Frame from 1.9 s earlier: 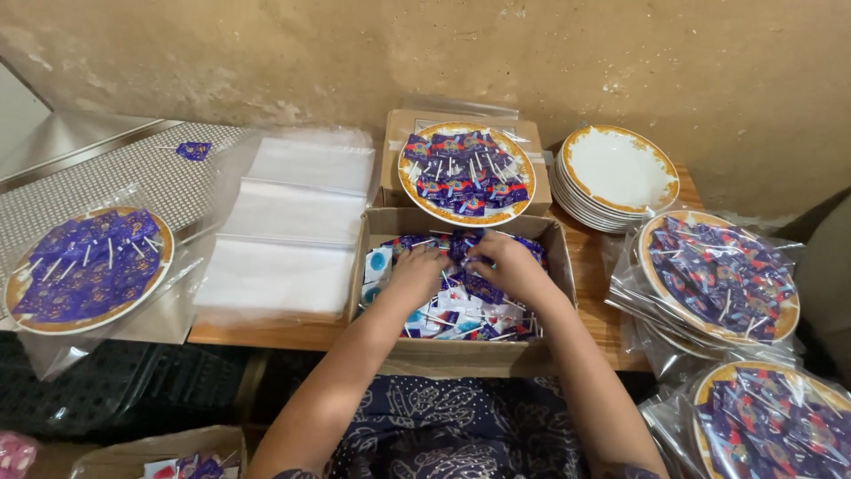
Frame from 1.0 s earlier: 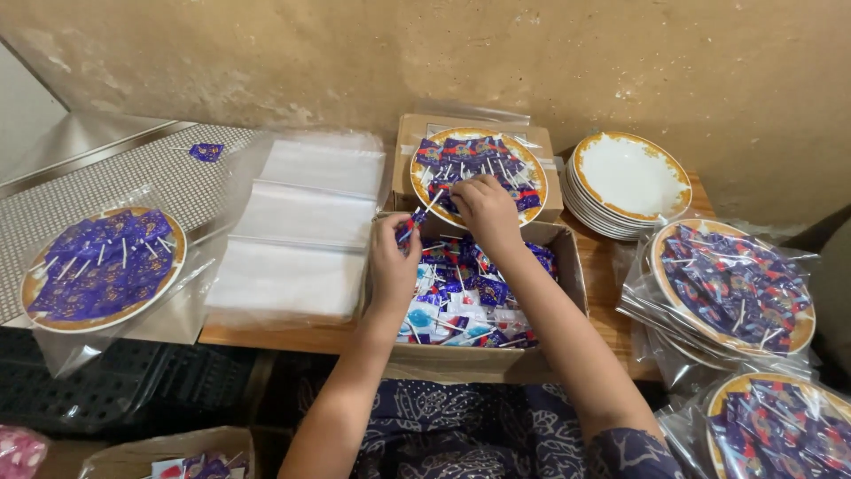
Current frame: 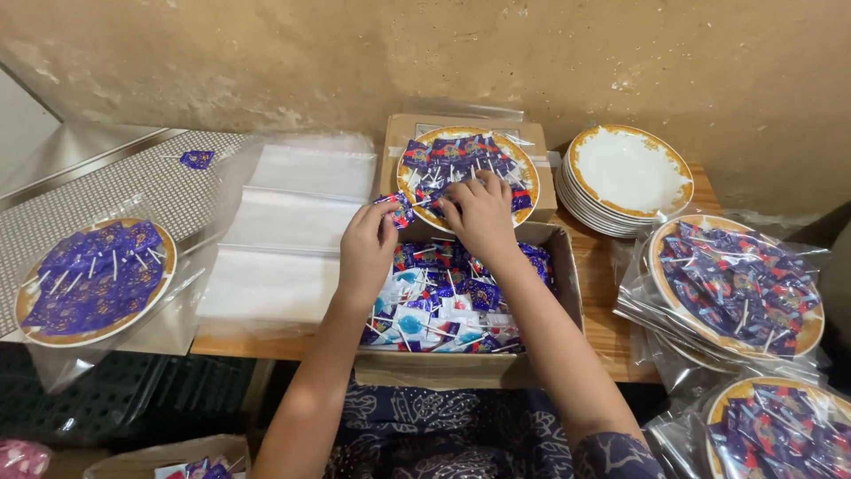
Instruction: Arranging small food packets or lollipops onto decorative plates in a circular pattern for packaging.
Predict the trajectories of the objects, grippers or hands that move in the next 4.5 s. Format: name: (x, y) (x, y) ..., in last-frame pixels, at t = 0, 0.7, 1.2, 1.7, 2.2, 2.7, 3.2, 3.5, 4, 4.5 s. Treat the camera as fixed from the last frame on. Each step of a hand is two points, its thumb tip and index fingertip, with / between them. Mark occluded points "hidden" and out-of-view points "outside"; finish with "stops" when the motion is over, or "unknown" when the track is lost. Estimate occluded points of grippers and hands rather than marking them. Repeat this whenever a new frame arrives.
purple wrapped lollipop: (396, 209) (414, 201) (433, 195) (430, 196) (430, 196) (430, 196) (430, 196) (430, 196) hidden hidden
purple wrapped lollipop: hidden hidden hidden hidden hidden hidden (472, 223) (477, 215) (462, 203) (457, 205)
left hand: (390, 215)/(396, 205) (397, 207)/(410, 199) (427, 194)/(431, 195) (427, 220)/(435, 211) (426, 275)/(439, 267) (425, 279)/(433, 261) (429, 281)/(428, 268) (425, 275)/(434, 269) (428, 280)/(433, 277) (429, 264)/(430, 257)
right hand: (440, 202)/(449, 194) (445, 201)/(459, 179) (444, 202)/(458, 181) (449, 204)/(455, 194) (473, 271)/(469, 272) (456, 298)/(451, 293) (487, 226)/(484, 217) (491, 214)/(486, 211) (462, 194)/(465, 196) (471, 201)/(456, 191)

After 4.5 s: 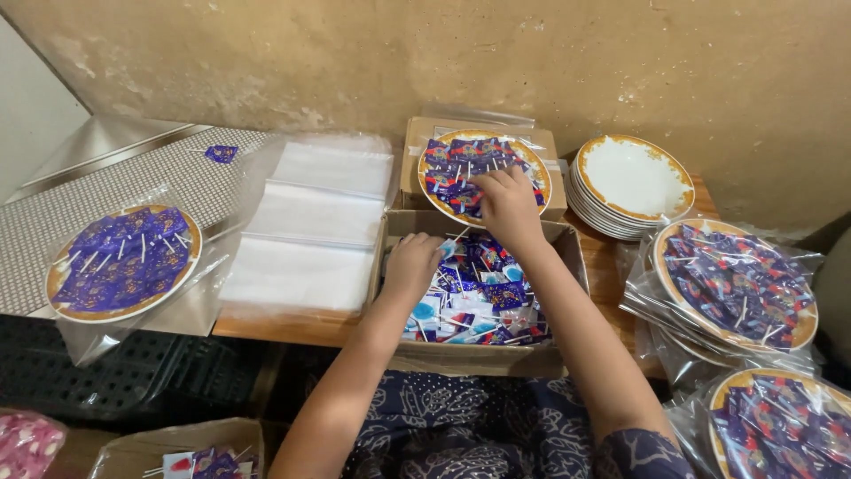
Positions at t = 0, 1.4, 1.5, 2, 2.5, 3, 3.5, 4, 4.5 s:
purple wrapped lollipop: (448, 247) (491, 204) stops
purple wrapped lollipop: hidden hidden hidden hidden hidden hidden hidden (482, 241) (524, 197)
left hand: (442, 253)/(443, 247) (444, 246)/(448, 236) (445, 247)/(447, 237) (443, 246)/(449, 240) (442, 251)/(450, 249) (424, 250)/(430, 246) (445, 251)/(452, 247) (451, 259)/(452, 252) (454, 245)/(454, 236)
right hand: (486, 193)/(472, 183) (512, 204)/(506, 195) (508, 206)/(502, 196) (507, 190)/(504, 188) (488, 198)/(488, 187) (470, 253)/(472, 253) (487, 255)/(486, 255) (496, 248)/(491, 236) (553, 205)/(548, 208)

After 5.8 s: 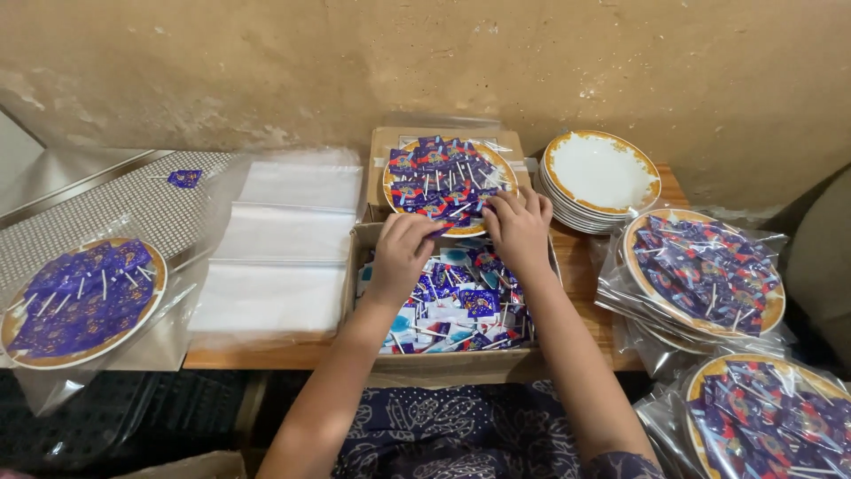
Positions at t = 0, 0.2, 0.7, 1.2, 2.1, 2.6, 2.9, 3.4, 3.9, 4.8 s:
purple wrapped lollipop: (445, 224) (459, 216) (472, 208) (476, 208) (471, 206) (457, 212) (457, 212) (457, 212) (457, 212) hidden
purple wrapped lollipop: hidden hidden hidden hidden hidden hidden hidden hidden (512, 250) (490, 241)
left hand: (431, 234)/(443, 226) (451, 222)/(463, 215) (459, 214)/(476, 205) (465, 208)/(481, 198) (469, 224)/(480, 212) (420, 260)/(433, 250) (410, 259)/(425, 249) (411, 262)/(422, 258) (412, 263)/(422, 259) (416, 268)/(426, 263)
right hand: (484, 210)/(490, 202) (489, 209)/(494, 200) (488, 212)/(494, 201) (489, 212)/(496, 202) (492, 212)/(500, 199) (489, 202)/(498, 197) (494, 205)/(506, 186) (508, 284)/(509, 280) (510, 280)/(509, 276) (524, 255)/(522, 248)

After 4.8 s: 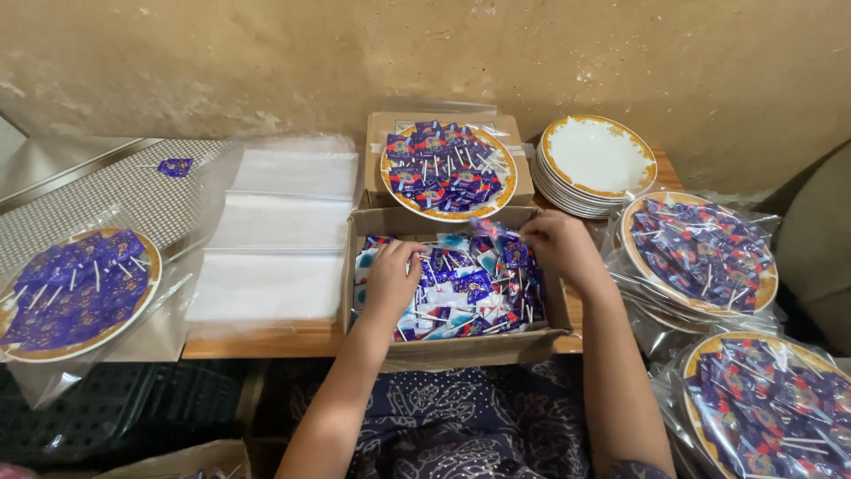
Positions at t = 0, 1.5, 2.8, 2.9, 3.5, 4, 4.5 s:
purple wrapped lollipop: (489, 229) (510, 178) (491, 165) stops
purple wrapped lollipop: hidden hidden hidden hidden hidden (378, 246) (361, 253)
left hand: (416, 256)/(426, 251) (415, 256)/(424, 253) (418, 260)/(425, 257) (414, 260)/(421, 259) (409, 272)/(413, 263) (372, 260)/(381, 259) (330, 275)/(340, 271)
right hand: (523, 242)/(521, 235) (539, 193)/(538, 193) (516, 235)/(518, 233) (500, 241)/(502, 239) (446, 268)/(444, 250) (448, 267)/(439, 260) (403, 265)/(405, 262)

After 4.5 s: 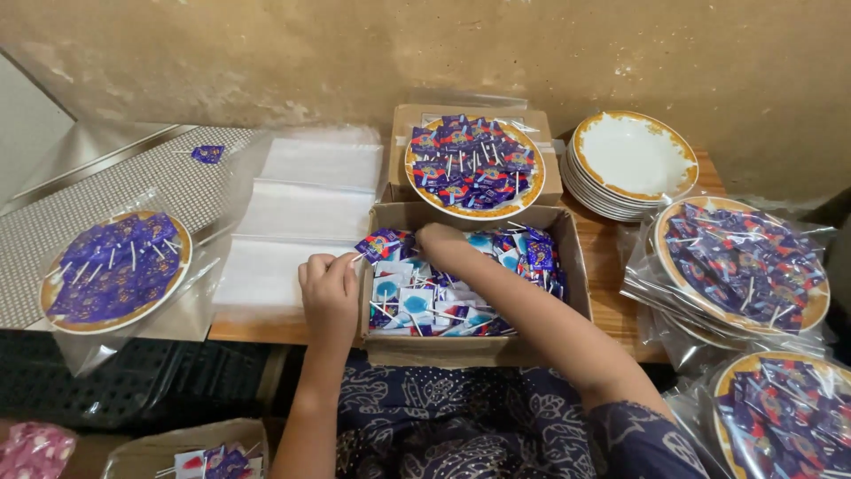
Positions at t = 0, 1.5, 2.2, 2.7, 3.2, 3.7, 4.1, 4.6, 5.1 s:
purple wrapped lollipop: (379, 245) (449, 233) (460, 183) (463, 163) hidden hidden hidden hidden hidden
purple wrapped lollipop: (414, 245) (516, 163) (510, 165) hidden hidden hidden hidden hidden hidden
left hand: (348, 265)/(358, 262) (421, 250)/(423, 249) (446, 191)/(446, 192) (457, 174)/(447, 169) (389, 230)/(396, 226) (388, 247)/(394, 245) (390, 260)/(399, 255) (397, 260)/(410, 250) (410, 258)/(424, 255)
right hand: (422, 258)/(424, 255) (514, 181)/(516, 181) (507, 186)/(510, 159) (508, 182)/(509, 168) (449, 247)/(445, 244) (453, 256)/(452, 249) (420, 279)/(420, 258) (446, 269)/(440, 259) (521, 275)/(515, 269)

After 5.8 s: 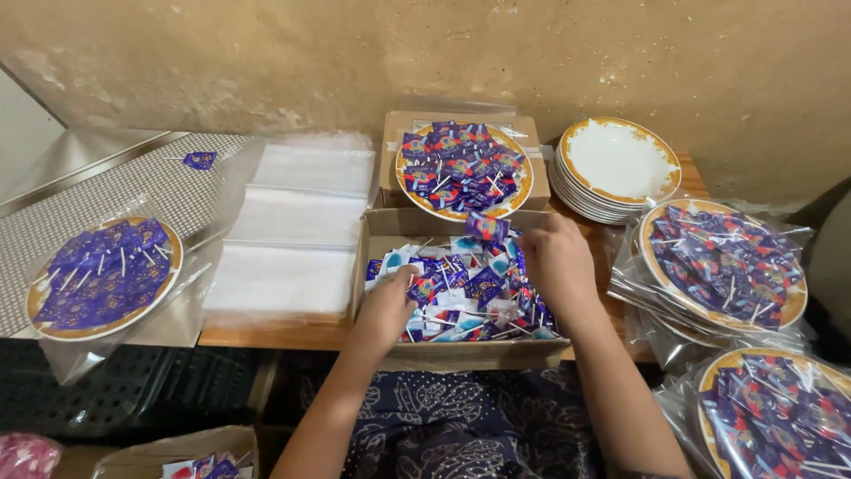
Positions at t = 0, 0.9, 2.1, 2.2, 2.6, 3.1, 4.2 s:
purple wrapped lollipop: (487, 229) (474, 182) hidden hidden hidden hidden hidden
purple wrapped lollipop: (396, 263) (399, 265) (443, 193) (445, 197) (445, 197) hidden hidden
purple wrapped lollipop: hidden hidden hidden hidden hidden (399, 282) (505, 166)
left hand: (415, 305)/(417, 274) (394, 294)/(404, 293) (435, 189)/(442, 187) (434, 211)/(441, 208) (400, 256)/(411, 251) (375, 250)/(387, 240) (387, 248)/(397, 237)
right hand: (519, 244)/(525, 247) (470, 187)/(479, 189) (528, 229)/(528, 227) (517, 241)/(517, 237) (463, 279)/(459, 278) (406, 318)/(404, 294) (528, 188)/(518, 173)

